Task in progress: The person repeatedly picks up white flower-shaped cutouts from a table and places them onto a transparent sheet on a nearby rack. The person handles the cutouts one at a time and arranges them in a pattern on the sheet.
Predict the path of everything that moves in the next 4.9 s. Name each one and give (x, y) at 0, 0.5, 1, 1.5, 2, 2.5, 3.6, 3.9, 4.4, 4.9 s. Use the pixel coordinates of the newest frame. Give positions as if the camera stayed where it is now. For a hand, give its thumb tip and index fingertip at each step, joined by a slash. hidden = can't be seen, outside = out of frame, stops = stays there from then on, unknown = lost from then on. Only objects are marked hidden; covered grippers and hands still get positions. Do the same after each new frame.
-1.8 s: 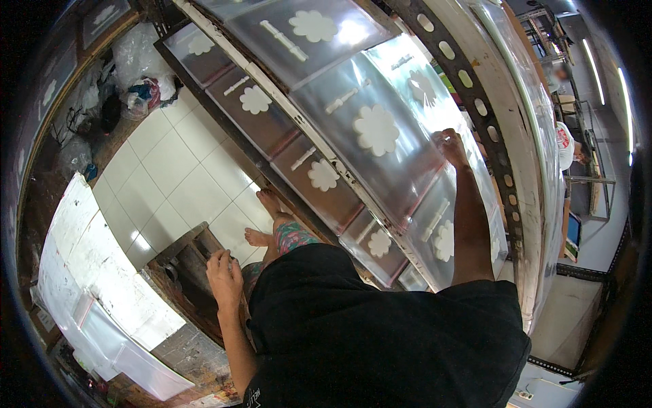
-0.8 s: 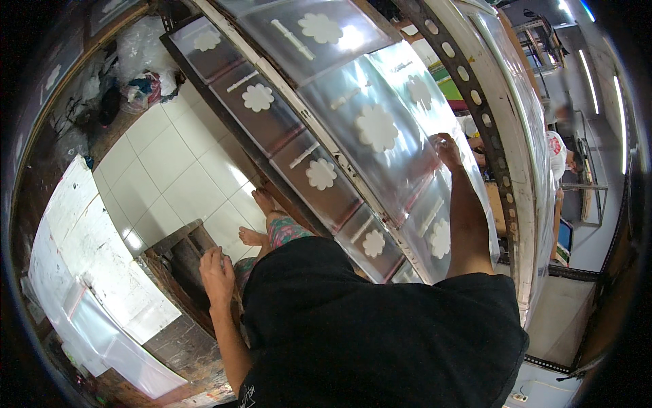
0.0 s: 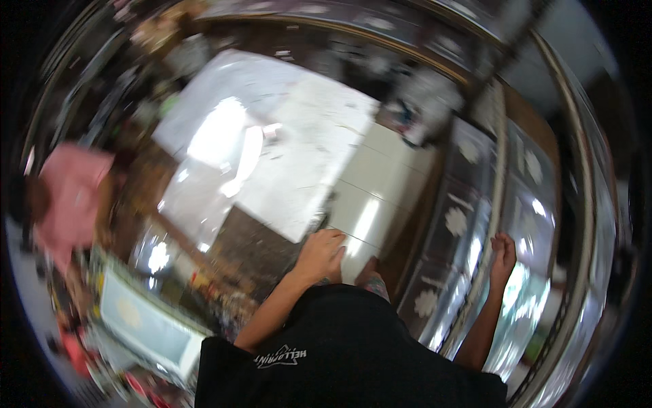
clear plastic bag with white flower print: hidden (147, 287) (147, 287) (222, 189) (334, 212) (491, 259) (487, 315) (491, 316) (496, 311) (496, 311)
left hand: (342, 250)/(343, 237) (291, 264)/(278, 251) (270, 238)/(255, 223) (277, 172)/(274, 165) (375, 250)/(382, 235) (380, 247)/(388, 228) (347, 212)/(347, 202) (347, 212)/(348, 203) (348, 213)/(351, 204) (300, 222)/(287, 209)
right hand: (500, 243)/(499, 236) (364, 221)/(357, 219) (377, 237)/(371, 233) (389, 257)/(386, 250) (386, 206)/(379, 198) (506, 317)/(515, 306) (463, 370)/(473, 369) (461, 362)/(471, 360) (496, 329)/(497, 329) (401, 204)/(399, 202)

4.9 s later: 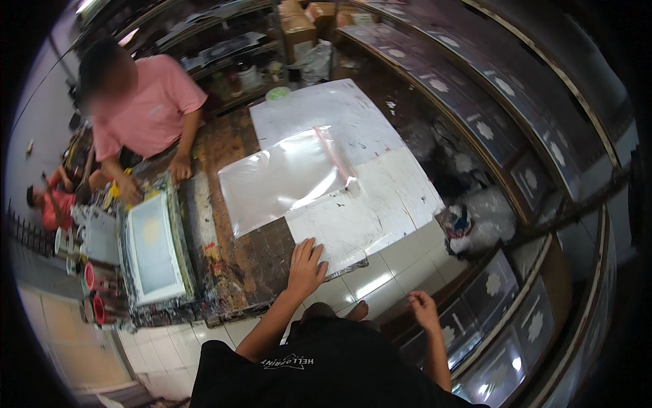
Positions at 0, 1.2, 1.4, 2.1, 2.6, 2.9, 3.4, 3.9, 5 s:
clear plastic bag with white flower print: hidden (228, 218) (228, 218) (373, 259) (511, 290) (511, 355) (496, 378) (489, 381) hidden
left hand: (325, 264)/(322, 247) (324, 251)/(313, 234) (296, 238)/(277, 221) (392, 276)/(397, 271) (421, 282)/(432, 272) (386, 233)/(390, 225) (382, 233)/(381, 223) (381, 235)/(383, 224) (341, 244)/(331, 227)
right hand: (411, 299)/(410, 296) (414, 301)/(413, 301) (418, 303)/(416, 304) (411, 248)/(401, 242) (491, 320)/(492, 312) (514, 386)/(512, 384) (505, 398)/(505, 397) (502, 399)/(503, 398) (423, 280)/(423, 281)

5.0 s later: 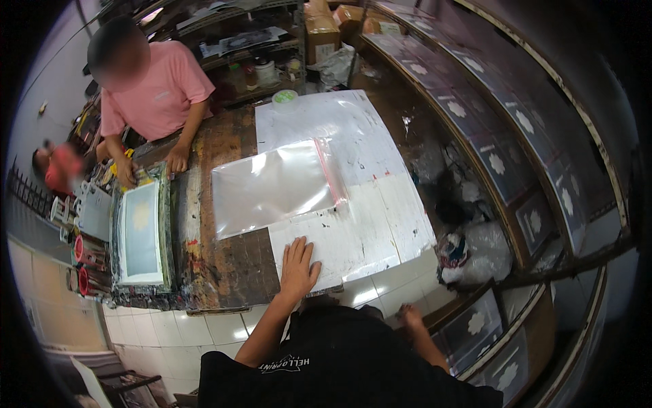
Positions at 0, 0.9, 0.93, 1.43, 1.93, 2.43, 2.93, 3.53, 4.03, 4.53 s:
clear plastic bag with white flower print: hidden (153, 214) (153, 214) (153, 214) (321, 248) (470, 257) (497, 361) (481, 390) (472, 398) (503, 372)
left hand: (317, 264)/(311, 245) (314, 264)/(307, 251) (315, 265)/(308, 252) (291, 251)/(279, 240) (359, 258)/(362, 252) (450, 299)/(463, 290) (397, 242)/(400, 233) stops
right hand: (399, 307)/(399, 308) (423, 290)/(420, 287) (421, 288)/(419, 285) (420, 303)/(418, 301) (411, 268)/(401, 261) (474, 295)/(472, 282) (510, 389)/(509, 387) (498, 407)/(496, 407) outside (511, 387)/(514, 382)

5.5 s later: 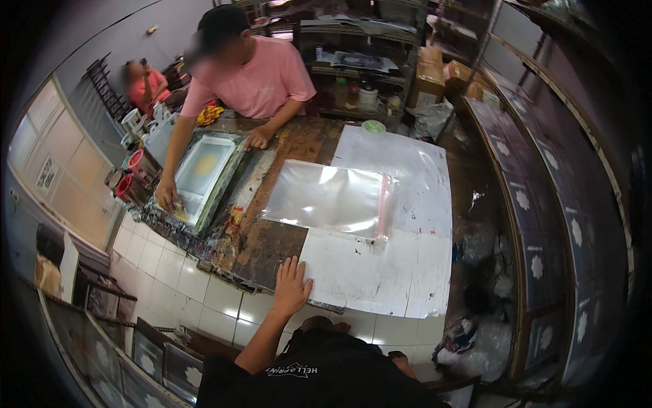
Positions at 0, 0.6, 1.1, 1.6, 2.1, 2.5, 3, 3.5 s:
clear plastic bag with white flower print: hidden hidden (227, 174) (227, 174) (293, 224) (419, 271) (501, 343) (472, 366)
left hand: (309, 281)/(301, 264) (311, 280)/(302, 262) (310, 280)/(302, 262) (304, 269)/(296, 251) (319, 264)/(321, 252) (395, 311)/(403, 306) (424, 369)/(448, 357) (405, 295)/(414, 279)
right hand: (391, 355)/(390, 353) (404, 352)/(403, 349) (405, 349)/(404, 346) (402, 349)/(401, 347) (403, 359)/(401, 357) (424, 327)/(418, 318) (468, 375)/(478, 363) (452, 394)/(466, 386)

